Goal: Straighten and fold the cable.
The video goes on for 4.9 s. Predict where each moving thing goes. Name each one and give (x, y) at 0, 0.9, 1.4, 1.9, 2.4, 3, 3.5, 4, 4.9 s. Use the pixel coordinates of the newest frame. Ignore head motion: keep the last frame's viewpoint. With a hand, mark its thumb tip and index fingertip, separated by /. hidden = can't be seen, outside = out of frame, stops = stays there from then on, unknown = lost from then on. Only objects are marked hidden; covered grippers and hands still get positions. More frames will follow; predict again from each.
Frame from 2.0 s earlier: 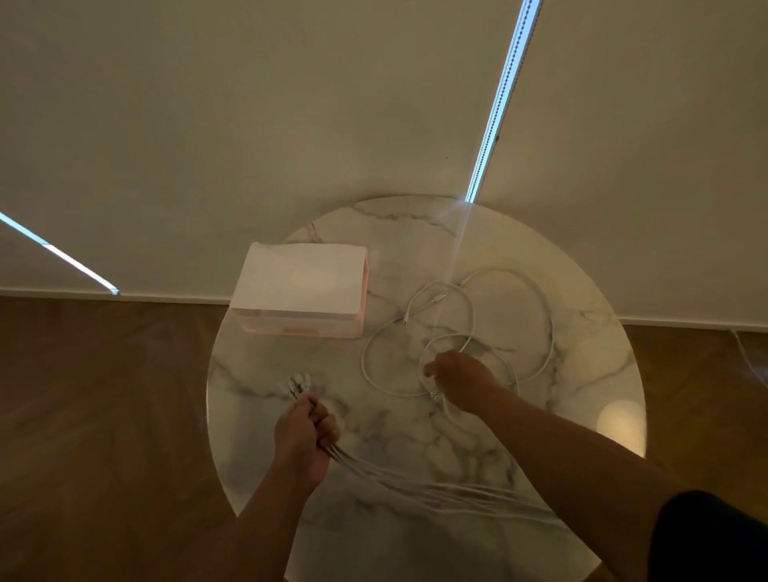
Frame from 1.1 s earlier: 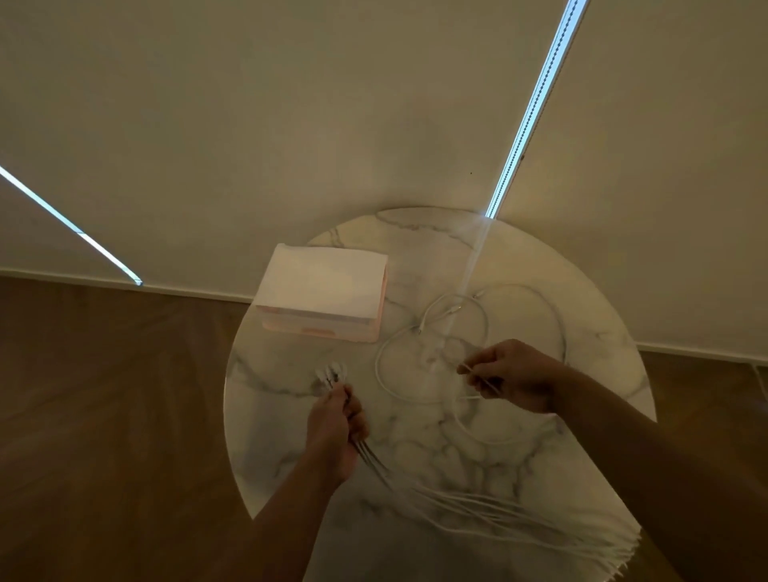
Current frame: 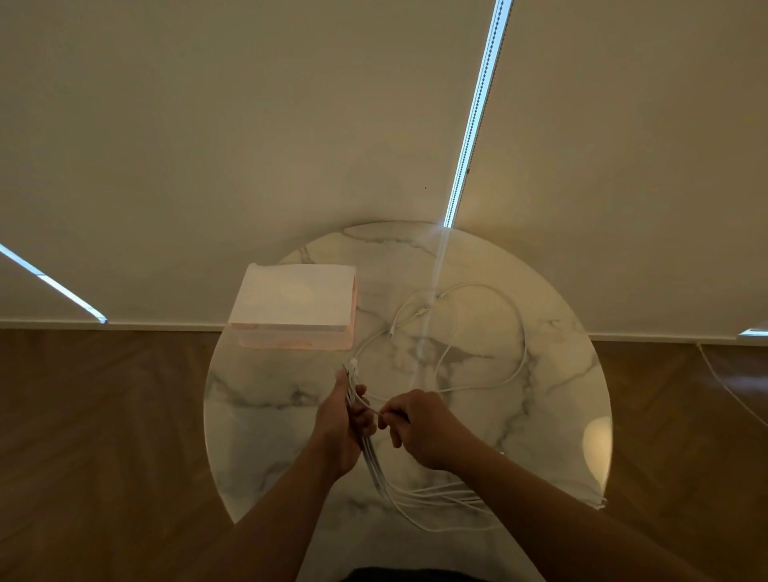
bundle of white cables: (414, 494) (405, 468) (419, 462) (422, 488) (421, 503) (425, 491) (423, 488) (428, 480) (418, 461)
single white cable: (442, 390) (444, 433) (488, 455) (502, 450) (402, 433) (403, 399) (425, 415) (471, 410) (503, 490)
left hand: (343, 369)/(365, 394) (331, 373)/(331, 382) (305, 382)/(304, 391) (308, 387)/(309, 398) (379, 387)/(390, 401) (328, 390)/(329, 396) (313, 383)/(324, 383) (318, 373)/(319, 384) (308, 380)/(309, 390)
right hand: (387, 411)/(382, 432) (392, 460)/(399, 489) (474, 493)/(479, 494) (505, 457)/(516, 483) (410, 412)/(425, 442) (469, 420)/(510, 444) (505, 445)/(514, 463) (549, 430)/(540, 421) (510, 519)/(530, 515)

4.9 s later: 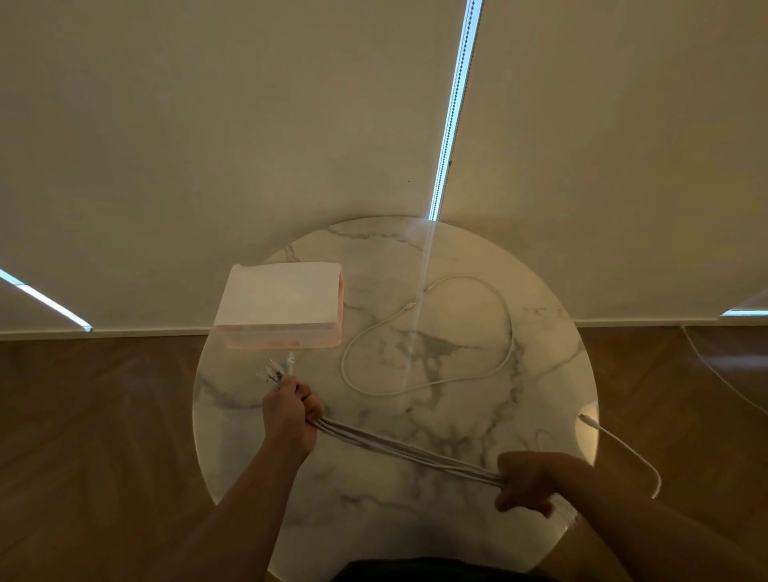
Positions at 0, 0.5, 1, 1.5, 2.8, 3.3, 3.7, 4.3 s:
bundle of white cables: (408, 454) (412, 443) (423, 447) (423, 447) (400, 465) (408, 468) (406, 467) (409, 477)
single white cable: (475, 378) (475, 378) (475, 378) (475, 378) (507, 414) (516, 449) (529, 426) (490, 403)
left hand: (296, 378)/(297, 389) (293, 376)/(289, 382) (293, 384)/(288, 389) (288, 382)/(284, 389) (286, 388)/(289, 397) (287, 385)/(294, 394) (297, 376)/(308, 384) (332, 361)/(351, 374)
right hand: (501, 505)/(520, 500) (517, 498)/(545, 502) (536, 501)/(563, 497) (553, 499)/(567, 493) (414, 402)/(420, 392) (451, 416)/(462, 390) (419, 383)/(419, 389) (403, 367)/(392, 380)

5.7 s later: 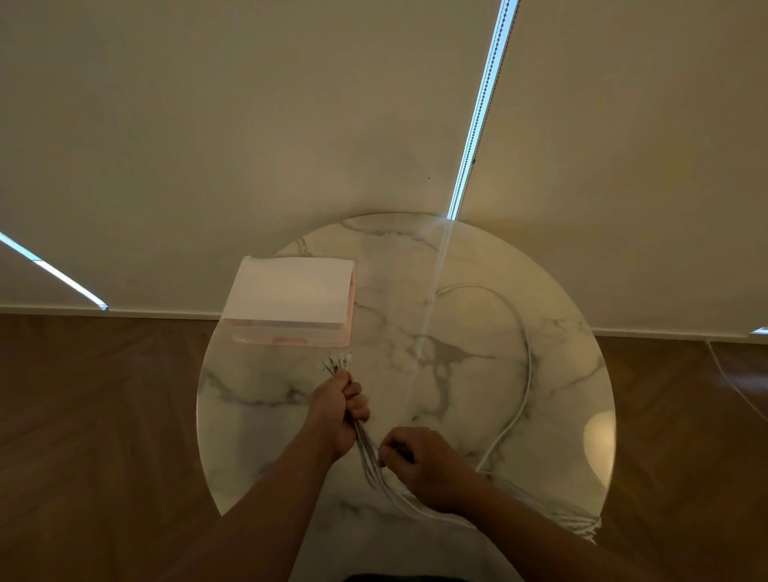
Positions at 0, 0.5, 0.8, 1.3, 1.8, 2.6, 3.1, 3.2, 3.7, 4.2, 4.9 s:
bundle of white cables: (402, 502) (406, 475) (413, 484) (420, 506) (424, 490) (418, 491) (420, 488) (424, 489) (402, 451) (420, 458) (428, 470)
single white cable: (494, 444) (523, 493) (531, 472) (411, 418) (409, 421) (481, 484) (466, 425) hidden hidden hidden hidden
left hand: (345, 372)/(351, 383) (275, 397)/(270, 405) (275, 396)/(269, 404) (371, 370)/(388, 383) (312, 367)/(315, 383) (302, 373)/(326, 385) (304, 366)/(308, 383) (307, 362)/(313, 379) (296, 368)/(292, 379) (302, 376)/(295, 386) (292, 379)/(285, 386)
right hand: (377, 449)/(382, 468) (488, 492)/(526, 511) (539, 476)/(580, 512) (409, 415)/(422, 446) (473, 444)/(493, 478) (548, 502)/(557, 520) (533, 426)/(524, 413) (447, 436)/(436, 402) (393, 463)/(423, 476) (515, 515)/(534, 504) (567, 543)/(587, 543)

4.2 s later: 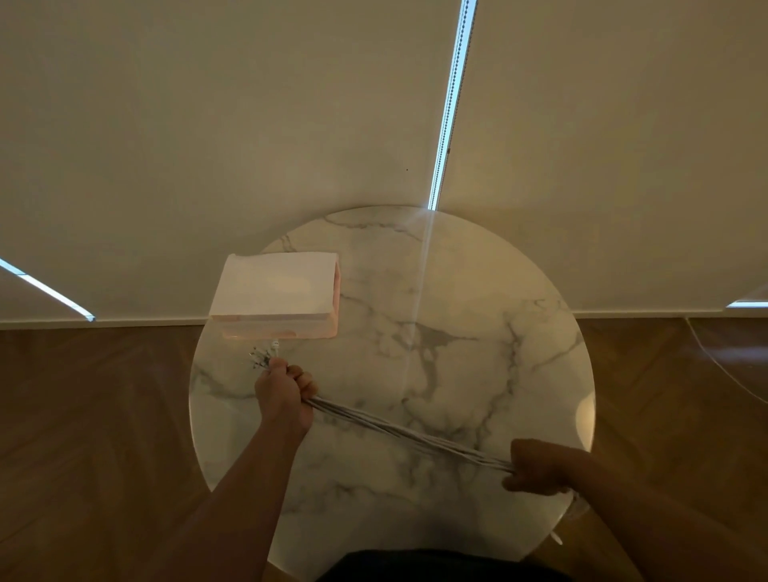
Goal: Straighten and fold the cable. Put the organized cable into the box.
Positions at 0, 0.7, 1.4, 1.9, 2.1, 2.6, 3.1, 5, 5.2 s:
bundle of white cables: (408, 434) (416, 446) (359, 431) (393, 437) (382, 419) (412, 407) (460, 386) (434, 347) (438, 341)
left hand: (290, 364)/(284, 372) (280, 367)/(274, 373) (278, 367)/(276, 374) (302, 369)/(300, 376) (308, 371)/(301, 372) (350, 401)/(372, 436) (454, 410)/(446, 420) (409, 200)/(405, 235) (405, 190)/(410, 221)
right hand: (501, 483)/(519, 472) (551, 506)/(570, 504) (347, 445)/(367, 457) (380, 455)/(400, 449) (377, 422)/(393, 442) (419, 408)/(443, 430) (466, 373)/(508, 397) (412, 378)/(402, 382) (422, 400)/(420, 391)

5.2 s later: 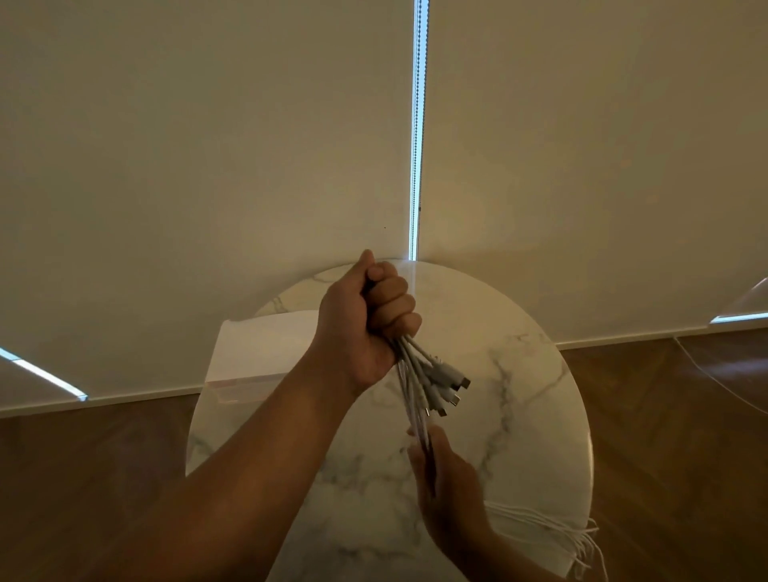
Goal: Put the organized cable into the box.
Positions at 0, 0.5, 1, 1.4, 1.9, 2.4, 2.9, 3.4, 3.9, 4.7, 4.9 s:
bundle of white cables: (416, 384) (390, 412) (428, 394) (425, 387) (406, 355) (388, 341) (378, 351) (400, 354) (430, 385) (425, 366) (415, 354)
left hand: (372, 255)/(375, 283) (380, 278)/(389, 314) (429, 360)/(425, 413) (427, 359)/(425, 435) (375, 294)/(383, 348) (350, 264)/(361, 306) (336, 257)/(360, 304) (420, 322)/(406, 365) (447, 377)/(424, 416) (426, 297)/(417, 358) (424, 282)/(409, 323)
right hand: (409, 443)/(409, 435) (419, 488)/(436, 486) (443, 393)/(449, 396) (434, 368)/(454, 358) (442, 387)/(443, 429) (398, 414)/(397, 449) (364, 408)/(370, 432) (413, 399)/(440, 413) (459, 381)/(482, 378) (404, 419)/(409, 440) (393, 411)/(392, 434)

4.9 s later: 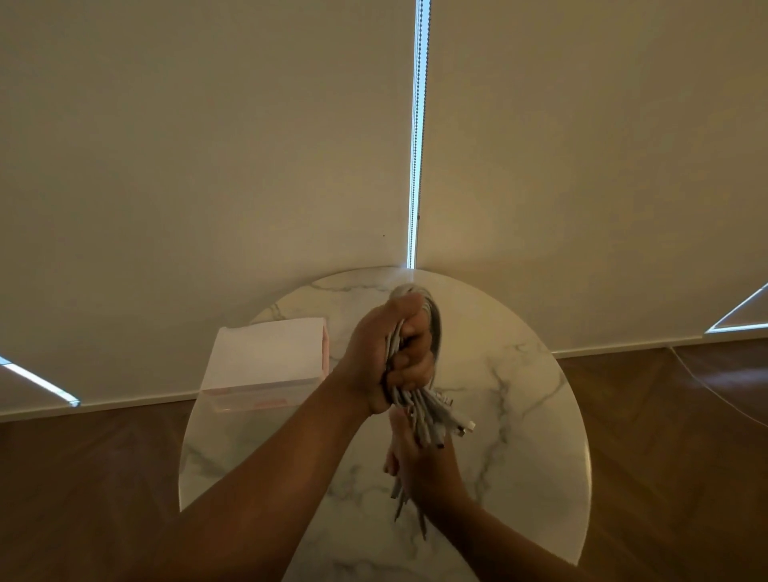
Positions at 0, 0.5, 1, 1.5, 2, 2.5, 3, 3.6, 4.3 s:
bundle of white cables: (414, 366) (379, 373) (387, 365) (398, 403) (401, 427) (394, 438) (400, 454) (408, 458) (406, 460)
left hand: (424, 295)/(408, 336) (387, 312)/(378, 353) (410, 343)/(400, 381) (442, 407)/(406, 434) (445, 449)/(423, 450) (419, 475)/(405, 445) (432, 479)/(418, 442) (410, 482)/(386, 440) (408, 484)/(387, 441)
right hand: (390, 423)/(389, 447) (381, 434)/(378, 435) (396, 418)/(403, 422) (432, 441)/(415, 446) (424, 417)/(413, 436) (417, 426)/(406, 444) (415, 438)/(429, 459) (418, 440)/(426, 450) (407, 491)/(412, 428)

